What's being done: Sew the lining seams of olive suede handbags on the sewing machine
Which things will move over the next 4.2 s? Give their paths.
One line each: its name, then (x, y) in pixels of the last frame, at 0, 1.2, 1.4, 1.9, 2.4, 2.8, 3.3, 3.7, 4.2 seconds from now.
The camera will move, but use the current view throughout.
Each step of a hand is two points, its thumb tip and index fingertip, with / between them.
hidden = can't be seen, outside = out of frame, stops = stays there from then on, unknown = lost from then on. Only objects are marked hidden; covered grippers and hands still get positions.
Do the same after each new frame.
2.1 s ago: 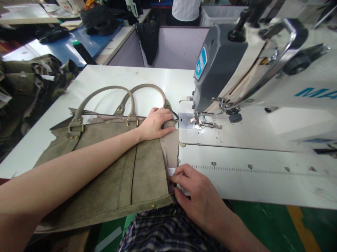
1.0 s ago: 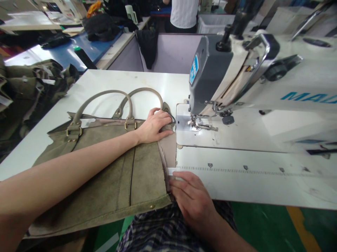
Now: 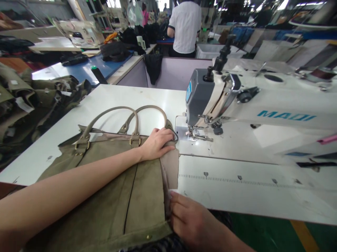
olive suede handbag: (113, 188) (139, 157) (140, 158) (136, 155) (130, 162) (133, 166) (130, 172) (129, 173) (136, 163)
left hand: (176, 147)/(172, 143) (186, 130)/(187, 127) (186, 131)/(187, 127) (171, 136)/(179, 140) (160, 187)/(168, 191) (170, 193)/(174, 192) (169, 161)/(183, 152) (178, 169)/(191, 160) (182, 163)/(190, 162)
right hand: (171, 217)/(164, 223) (187, 178)/(177, 182) (186, 178)/(174, 180) (188, 174)/(180, 178) (192, 199)/(174, 188) (192, 213)/(175, 196) (185, 211)/(175, 200) (188, 213)/(177, 199) (191, 188)/(181, 183)

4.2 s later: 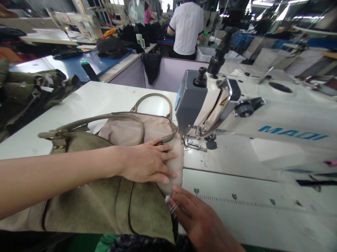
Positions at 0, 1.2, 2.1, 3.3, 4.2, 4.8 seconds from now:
olive suede handbag: (112, 178) (117, 163) (122, 164) (123, 161) (131, 146) (129, 144)
left hand: (169, 180)/(179, 178) (164, 203)/(166, 189) (152, 158)/(161, 163) (157, 169)/(177, 162) (157, 151)/(179, 146) (154, 213)/(149, 195)
right hand: (176, 213)/(166, 204) (184, 172)/(173, 161) (186, 180)/(177, 167) (186, 184)/(172, 176) (186, 167)/(173, 160) (188, 161)/(177, 147)

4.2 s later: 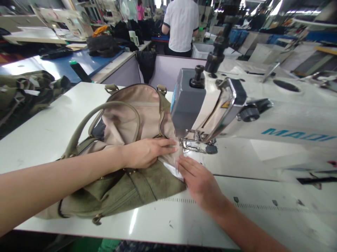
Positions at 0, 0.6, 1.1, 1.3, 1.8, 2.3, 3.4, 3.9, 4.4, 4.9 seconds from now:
olive suede handbag: (125, 153) (122, 152) (117, 184) (116, 183) (114, 176) (113, 174) (115, 172) (117, 172) (115, 174) (115, 177)
left hand: (153, 156)/(177, 149) (152, 226)/(146, 206) outside/(132, 230) (67, 247)/(109, 204) outside (163, 168)/(175, 159) (162, 160)/(176, 161) (172, 166)/(173, 171) (168, 173)/(179, 167) (166, 177)/(179, 167)
right hand: (185, 172)/(171, 164) (187, 165)/(174, 151) (180, 213)/(161, 188) (164, 221)/(158, 224) (150, 243)/(150, 237) (162, 243)/(142, 246) (171, 174)/(162, 172) (173, 185)/(164, 185) (177, 221)/(161, 207) (178, 228)/(160, 221)

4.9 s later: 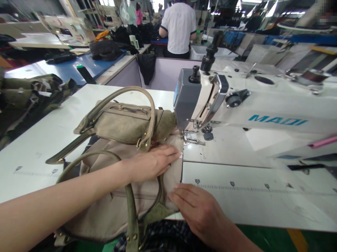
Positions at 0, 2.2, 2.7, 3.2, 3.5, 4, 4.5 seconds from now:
olive suede handbag: (126, 162) hidden hidden (129, 142) (129, 148) (128, 151) (130, 148)

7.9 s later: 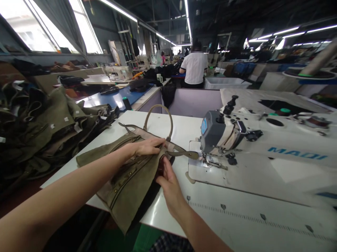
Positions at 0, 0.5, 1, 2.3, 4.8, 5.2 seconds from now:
olive suede handbag: (131, 175) (123, 159) (139, 195) (145, 195) (168, 178) (165, 171)
left hand: (158, 150)/(163, 150) (144, 121)/(132, 113) (173, 161)/(174, 158) (190, 161)/(185, 156) unknown
right hand: (157, 176)/(160, 151) (131, 192)/(126, 180) (183, 213)/(181, 220) (204, 223)/(189, 212) (209, 200)/(197, 195) (209, 200)/(196, 196)

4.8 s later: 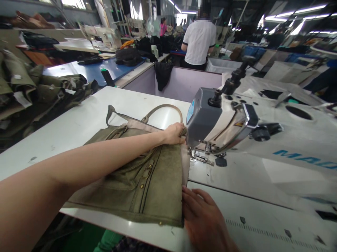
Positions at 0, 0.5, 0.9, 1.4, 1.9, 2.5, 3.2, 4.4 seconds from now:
olive suede handbag: (137, 175) (136, 166) (104, 181) (119, 184) (124, 191) (123, 192) (129, 187) (146, 147)
right hand: (183, 206)/(170, 197) (183, 206)/(169, 198) (187, 221)/(166, 209) (176, 246)/(161, 241) (187, 223)/(179, 217) (182, 238)/(167, 229) outside/(163, 237) (190, 189)/(177, 181)

